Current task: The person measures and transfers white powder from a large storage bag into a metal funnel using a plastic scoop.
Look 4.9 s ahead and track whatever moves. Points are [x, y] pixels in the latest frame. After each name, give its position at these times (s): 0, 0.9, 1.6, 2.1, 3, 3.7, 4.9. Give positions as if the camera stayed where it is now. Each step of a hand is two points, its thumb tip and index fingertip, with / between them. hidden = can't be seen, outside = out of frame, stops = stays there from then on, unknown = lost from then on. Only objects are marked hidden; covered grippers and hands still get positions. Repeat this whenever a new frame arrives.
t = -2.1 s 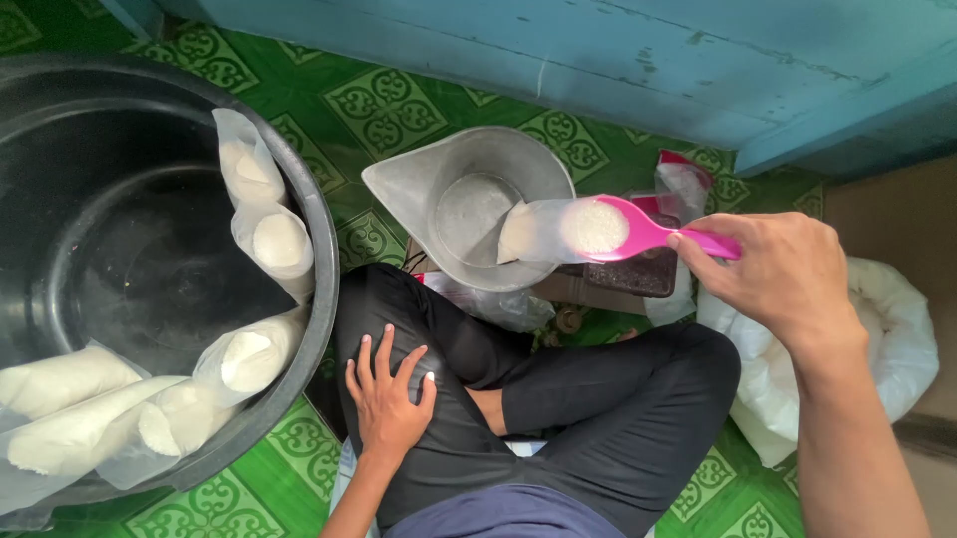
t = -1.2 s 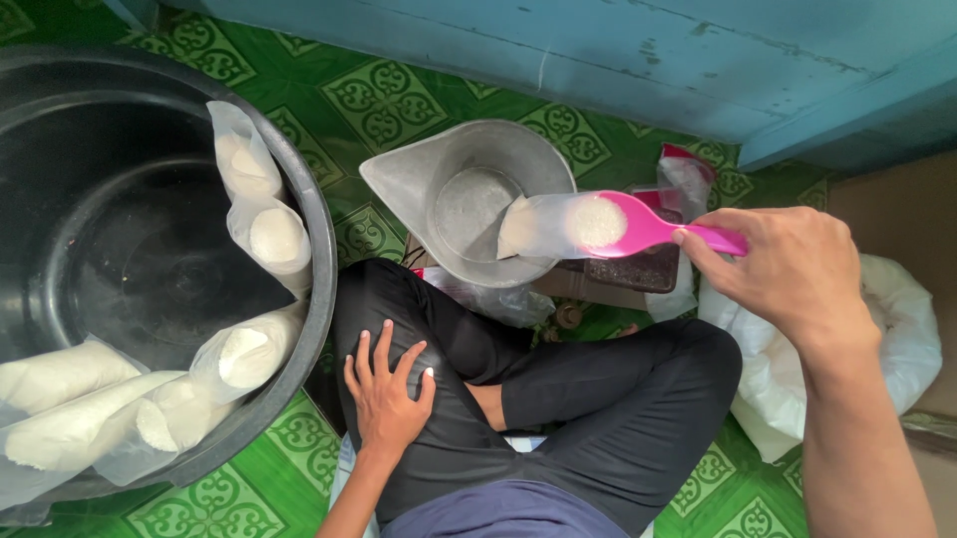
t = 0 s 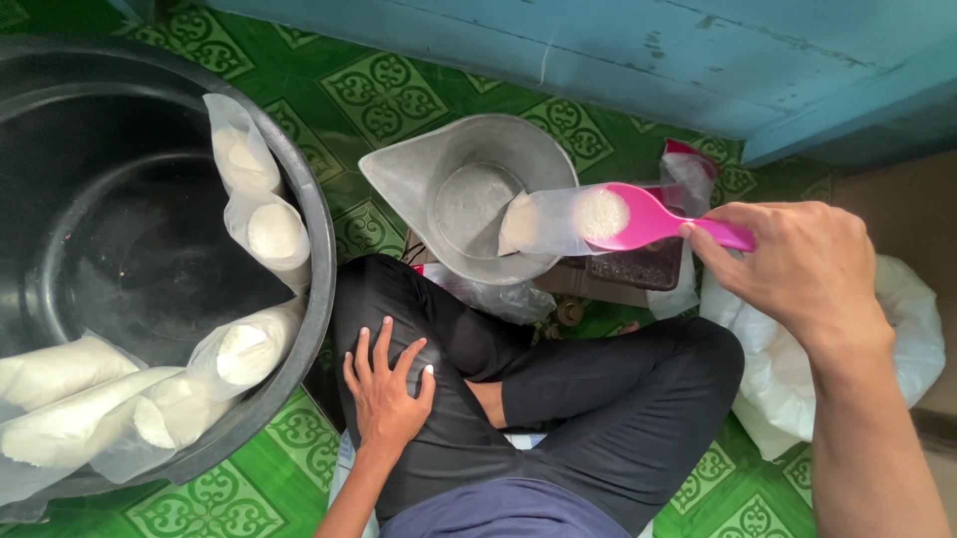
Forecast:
pink plastic scoop: [649, 221] [652, 219] [655, 221] [656, 220] [652, 222] [632, 227] [599, 217]
right hand: [700, 222]/[729, 209] [693, 221]/[728, 211] [699, 224]/[733, 212] [700, 223]/[734, 211] [697, 224]/[729, 214] [667, 243]/[689, 236] [635, 234]/[638, 232]

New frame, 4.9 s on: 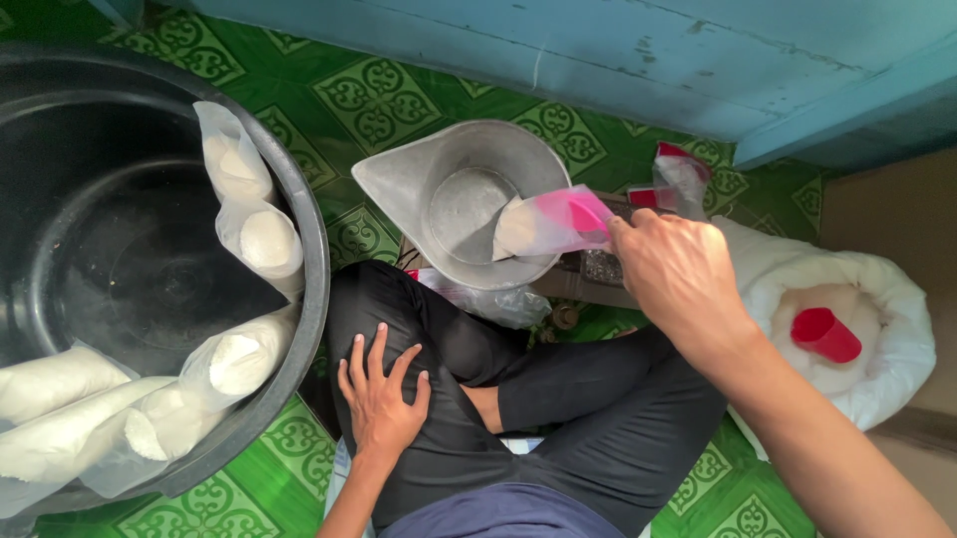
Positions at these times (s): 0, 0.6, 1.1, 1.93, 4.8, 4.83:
pink plastic scoop: [595, 223] [632, 234] [710, 238] [818, 342] [774, 353] [776, 353]
right hand: [631, 240]/[634, 238] [683, 268]/[682, 247] [759, 285]/[758, 270] [821, 383]/[811, 377] [770, 386]/[762, 378] [770, 386]/[762, 378]

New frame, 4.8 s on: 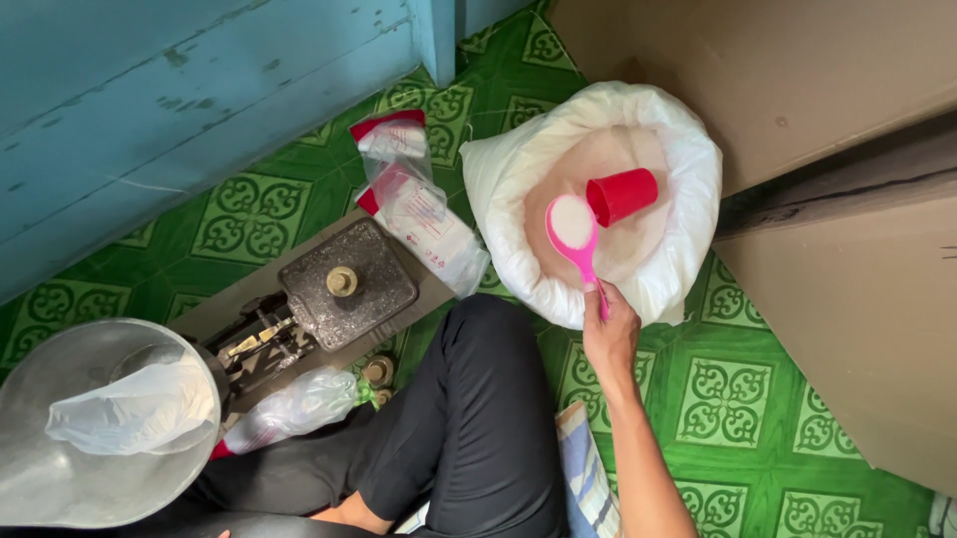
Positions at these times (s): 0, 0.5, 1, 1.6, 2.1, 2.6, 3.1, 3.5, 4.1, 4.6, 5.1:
pink plastic scoop: [579, 247] [582, 247] [578, 246] [345, 356] [219, 408] [185, 415] [170, 427] [153, 435] [159, 436] stops
right hand: [592, 287]/[587, 279] [597, 288]/[590, 281] [607, 288]/[612, 276] [398, 373]/[407, 335] [247, 412]/[257, 366] [209, 421]/[218, 378] [188, 434]/[200, 388] [176, 440]/[172, 404] stops

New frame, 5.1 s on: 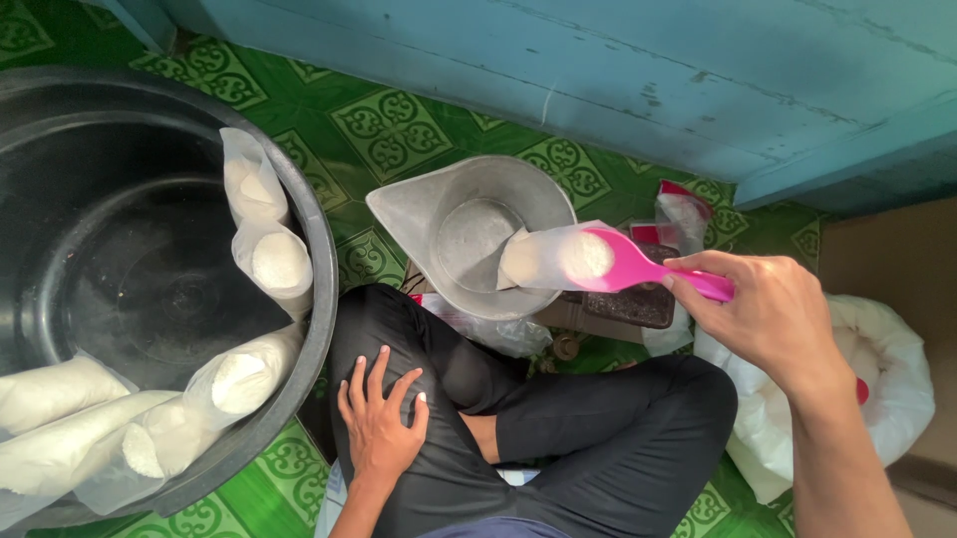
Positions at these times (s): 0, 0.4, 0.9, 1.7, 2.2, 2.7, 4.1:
right hand: [678, 283]/[682, 261] [681, 281]/[687, 261] [687, 282]/[689, 257] [691, 280]/[695, 258] [695, 279]/[699, 258] [694, 276]/[704, 258] [690, 302]/[699, 276]

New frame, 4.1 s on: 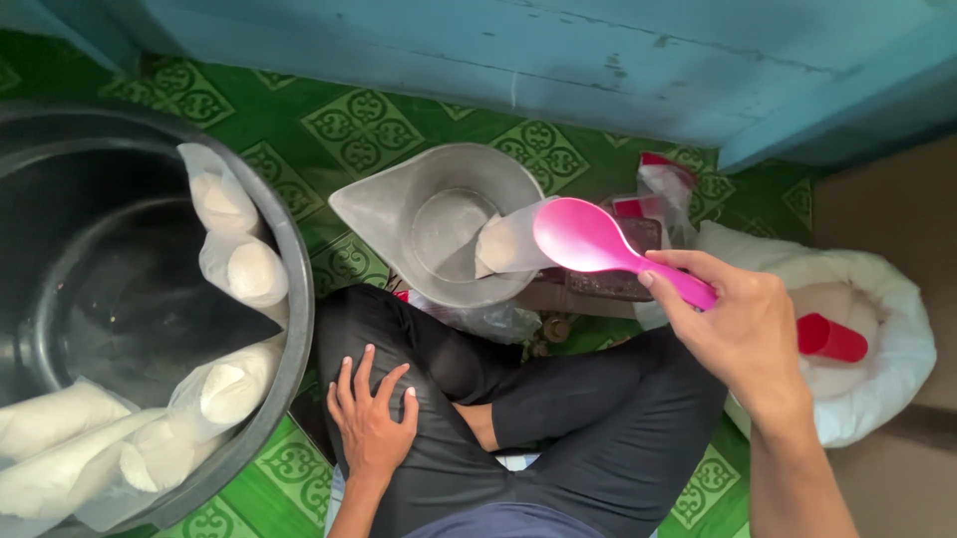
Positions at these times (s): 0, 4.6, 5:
pink plastic scoop: [613, 251] [778, 362] [813, 346]
right hand: [654, 280]/[661, 253] [773, 399]/[763, 389] [831, 385]/[831, 386]

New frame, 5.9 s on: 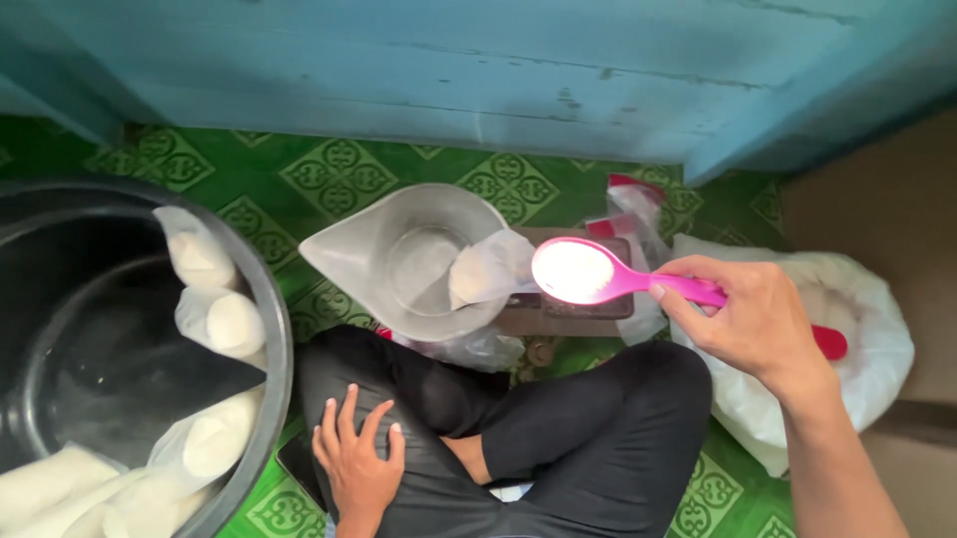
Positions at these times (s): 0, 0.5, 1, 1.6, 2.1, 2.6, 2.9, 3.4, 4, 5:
pink plastic scoop: [618, 278] [581, 269] [576, 260] [553, 267] [554, 263] [552, 261] [553, 260] [556, 259] [560, 259] [566, 259]
right hand: [664, 295]/[666, 278] [624, 276]/[632, 261] [619, 273]/[621, 249] [592, 274]/[594, 252] [592, 271]/[597, 247] [589, 266]/[597, 246] [590, 266]/[597, 244] [593, 265]/[604, 246] [595, 263]/[607, 247] [598, 265]/[614, 248]

